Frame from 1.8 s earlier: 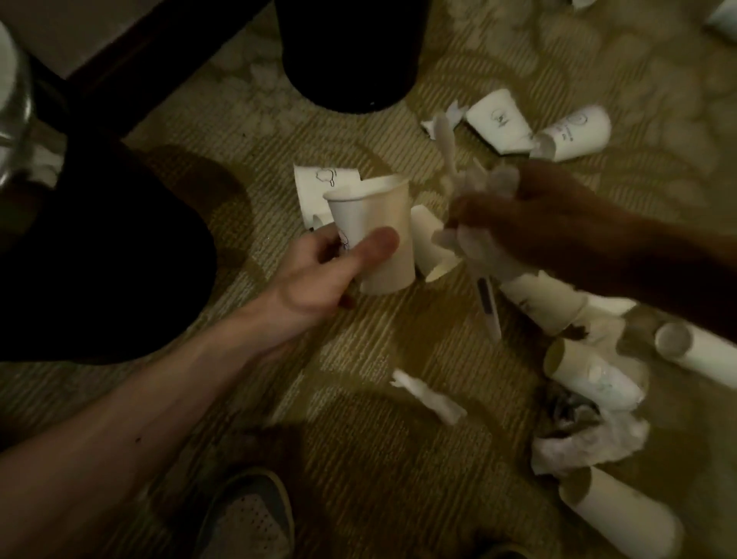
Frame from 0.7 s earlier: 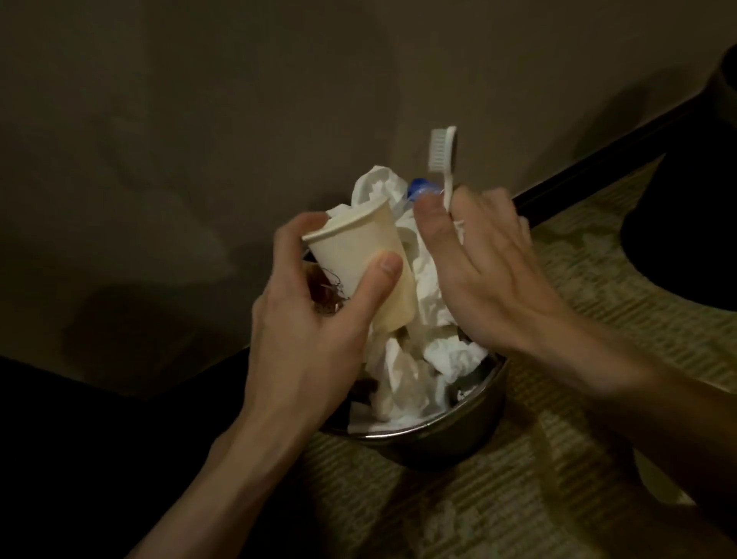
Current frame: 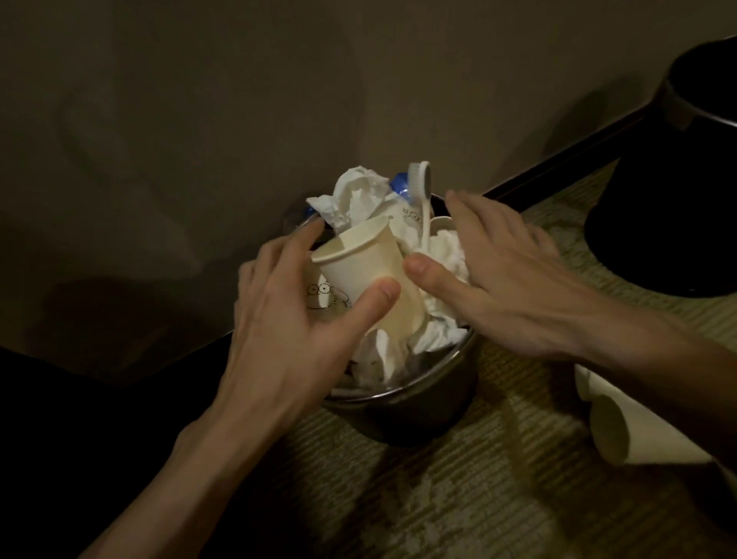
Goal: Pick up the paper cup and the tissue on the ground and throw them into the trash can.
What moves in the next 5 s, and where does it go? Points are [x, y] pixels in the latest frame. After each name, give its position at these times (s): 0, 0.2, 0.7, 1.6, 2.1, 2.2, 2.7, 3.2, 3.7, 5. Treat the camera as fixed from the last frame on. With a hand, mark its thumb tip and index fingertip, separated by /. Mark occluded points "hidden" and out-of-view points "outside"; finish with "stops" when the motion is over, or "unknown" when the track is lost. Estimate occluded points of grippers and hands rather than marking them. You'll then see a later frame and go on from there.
white toothbrush with wad of tissue: [435, 259] [447, 271] hidden hidden hidden hidden hidden hidden hidden hidden
left hand: [393, 287]/[333, 210] [368, 241]/[326, 195] outside outside outside outside outside outside outside outside
right hand: [415, 255]/[442, 189] [453, 203]/[482, 159] outside outside outside outside outside outside outside outside

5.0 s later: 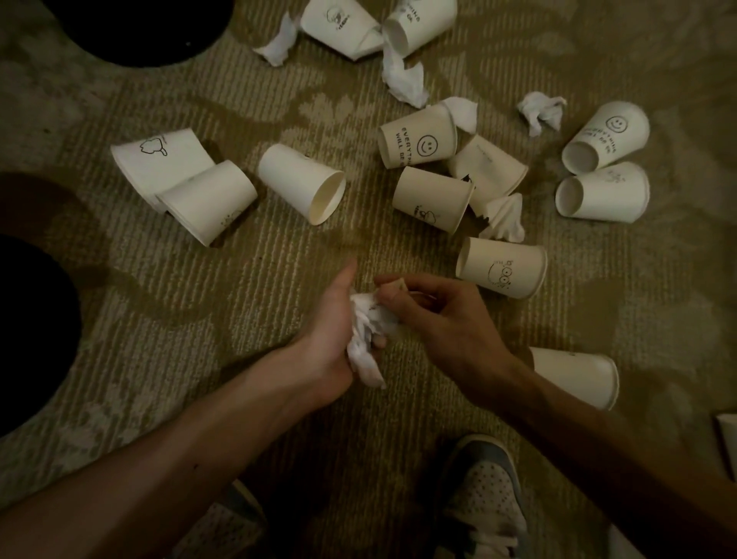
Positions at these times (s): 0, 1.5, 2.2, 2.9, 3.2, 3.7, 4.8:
long white tissue: [365, 340] [377, 291] [345, 327] [271, 315] [235, 297] [251, 283] outside
crumpled brownish paper scrap: [394, 297] [401, 266] hidden hidden hidden hidden hidden
creased white tissue: [504, 218] [496, 234] [387, 277] [297, 257] [272, 251] [276, 239] hidden
plain-sided white paper cup: [302, 183] [302, 183] [302, 183] [302, 183] [302, 183] [298, 206] outside
left hand: [357, 261]/[402, 298] [372, 190]/[411, 248] [368, 192]/[400, 247] [295, 193]/[328, 232] [263, 191]/[274, 236] [266, 184]/[289, 224] outside
right hand: [385, 289]/[372, 283] [498, 163]/[487, 233] [395, 210]/[359, 283] [295, 244]/[284, 253] [292, 176]/[292, 172] [288, 199]/[302, 172] unknown

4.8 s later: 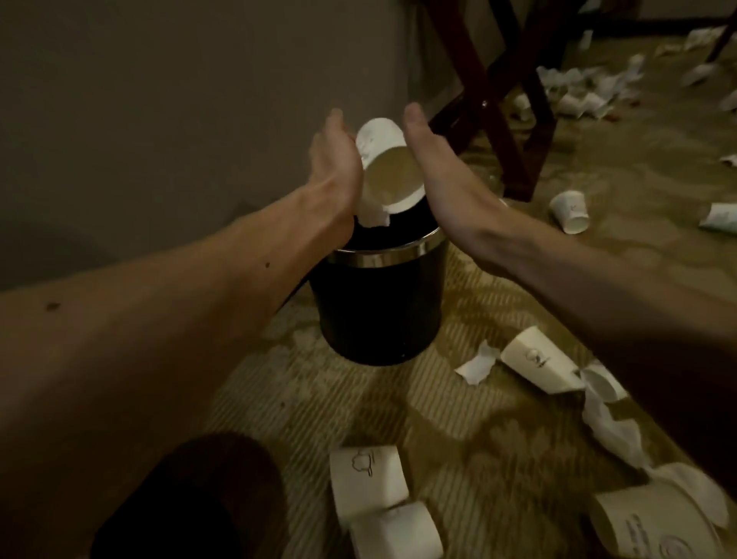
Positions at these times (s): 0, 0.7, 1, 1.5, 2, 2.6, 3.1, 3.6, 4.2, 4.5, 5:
white paper cup with small print: [396, 534] [396, 534] [396, 534] outside [432, 550] outside outside hidden hidden hidden outside
squashed white paper cup with cartoon: [368, 481] [368, 481] [368, 481] [368, 481] [368, 485] [372, 558] outside outside outside hidden [697, 286]
left hand: [331, 117]/[365, 143] [394, 243]/[388, 263] [426, 509]/[410, 509] outside/[404, 546] [401, 455]/[387, 425] outside/[394, 496] outside unknown
right hand: [400, 109]/[388, 139] [419, 315]/[436, 295] [394, 548]/[395, 472] outside/[399, 523] outside/[429, 501] outside/[525, 558] outside unknown

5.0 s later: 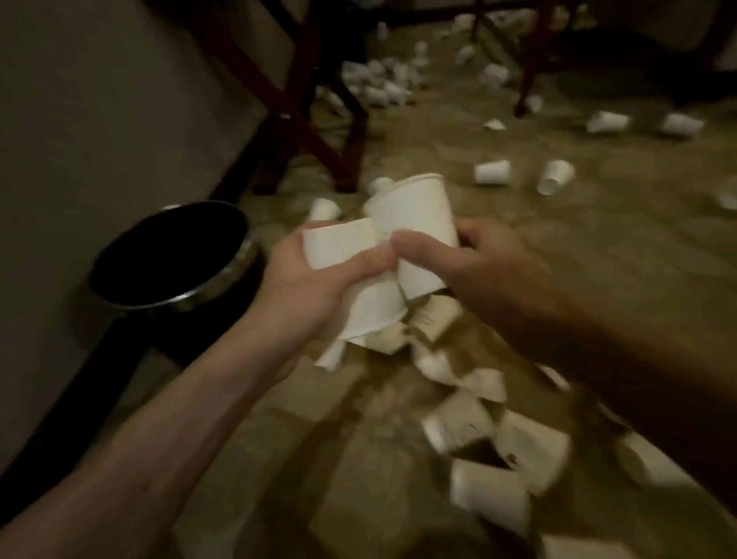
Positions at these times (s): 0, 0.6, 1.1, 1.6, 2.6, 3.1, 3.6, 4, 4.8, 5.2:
white paper cup with small print: [415, 231] [200, 189] hidden hidden hidden hidden hidden hidden hidden hidden
squashed white paper cup with cartoon: [355, 277] [139, 211] hidden hidden hidden hidden hidden hidden hidden hidden
left hand: [398, 249]/[361, 226] [132, 142]/[149, 174] [163, 233]/[171, 250] [513, 417]/[481, 408] outside outside outside outside outside outside
right hand: [391, 237]/[402, 245] [203, 183]/[221, 177] [202, 264]/[207, 258] [521, 441]/[525, 403] outside outside outside outside outside outside

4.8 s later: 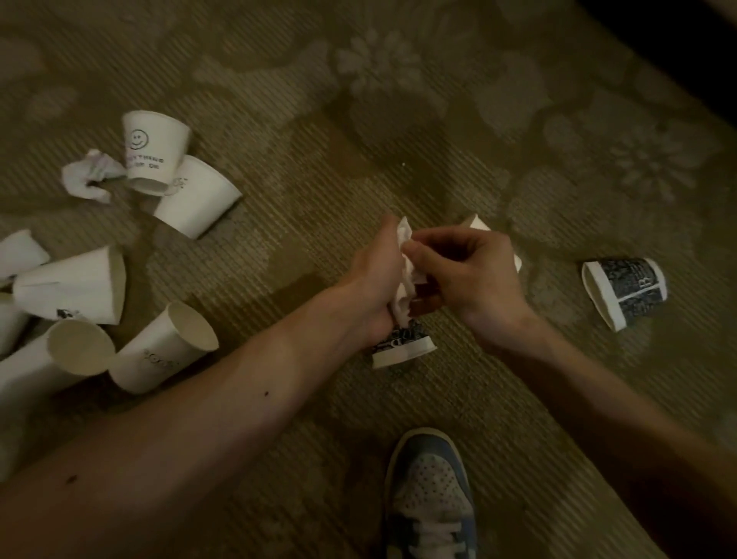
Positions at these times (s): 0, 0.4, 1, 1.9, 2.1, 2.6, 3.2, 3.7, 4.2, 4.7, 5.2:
black patterned paper cup: [402, 341] [402, 341] [399, 330] [316, 245] [78, 107] hidden hidden hidden hidden hidden hidden
white paper cup with cat drawing: [484, 231] [484, 231] [470, 251] [378, 240] [240, 115] hidden hidden hidden hidden hidden hidden
small crumpled white tissue: [403, 271] [361, 303] hidden hidden hidden hidden hidden hidden hidden hidden hidden
white paper cup with dark logo: [55, 361] [55, 361] [55, 361] [55, 361] [55, 361] [55, 361] [55, 361] [55, 361] [55, 361] [76, 365] outside
white paper cup with frog drawing: [164, 348] [164, 348] [164, 348] [164, 348] [164, 348] [164, 348] [164, 348] [164, 348] [164, 348] [164, 353] [107, 269]
left hand: [392, 216]/[442, 246] [358, 253]/[379, 267] [426, 279]/[371, 274] [358, 212]/[338, 218] [184, 51]/[192, 113] unknown
right hand: [407, 243]/[406, 240] [399, 283]/[381, 282] [452, 291]/[481, 218] [370, 253]/[394, 224] [221, 123]/[278, 106] unknown

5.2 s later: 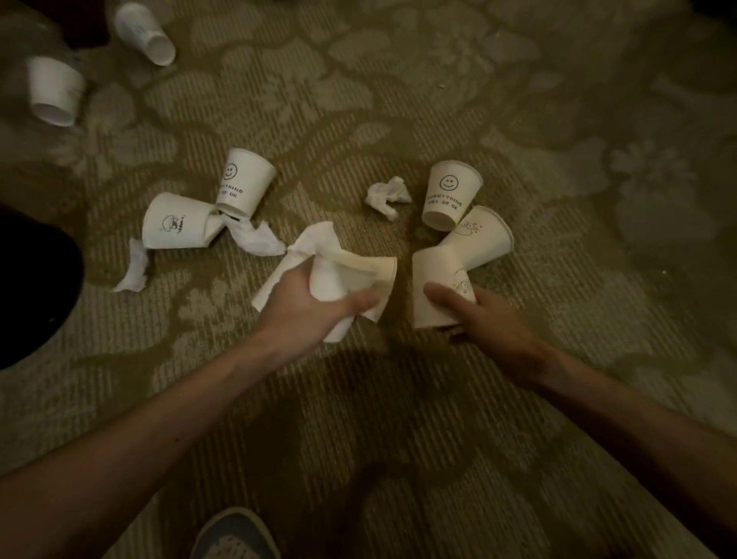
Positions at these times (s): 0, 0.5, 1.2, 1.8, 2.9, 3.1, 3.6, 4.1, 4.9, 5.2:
flattened black patterned paper cup: outside outside outside outside outside outside outside outside outside [630, 380]
white paper cup with dark logo: [343, 294] [319, 254] [293, 258] hidden hidden hidden hidden hidden hidden hidden
white paper cup with frog drawing: [442, 287] [404, 269] [372, 247] outside hidden hidden hidden hidden hidden hidden
flattened white paper cup: [378, 282] [378, 282] [356, 299] outside hidden hidden hidden hidden hidden hidden
left hand: [380, 293]/[356, 271] [361, 236]/[349, 253] [356, 253]/[339, 249] outside outside outside outside outside outside [665, 348]/[660, 379]
right hand: [431, 287]/[424, 292] [397, 257]/[394, 271] [370, 234]/[356, 257] outside outside [14, 227]/[94, 205] outside outside outside [604, 421]/[651, 325]

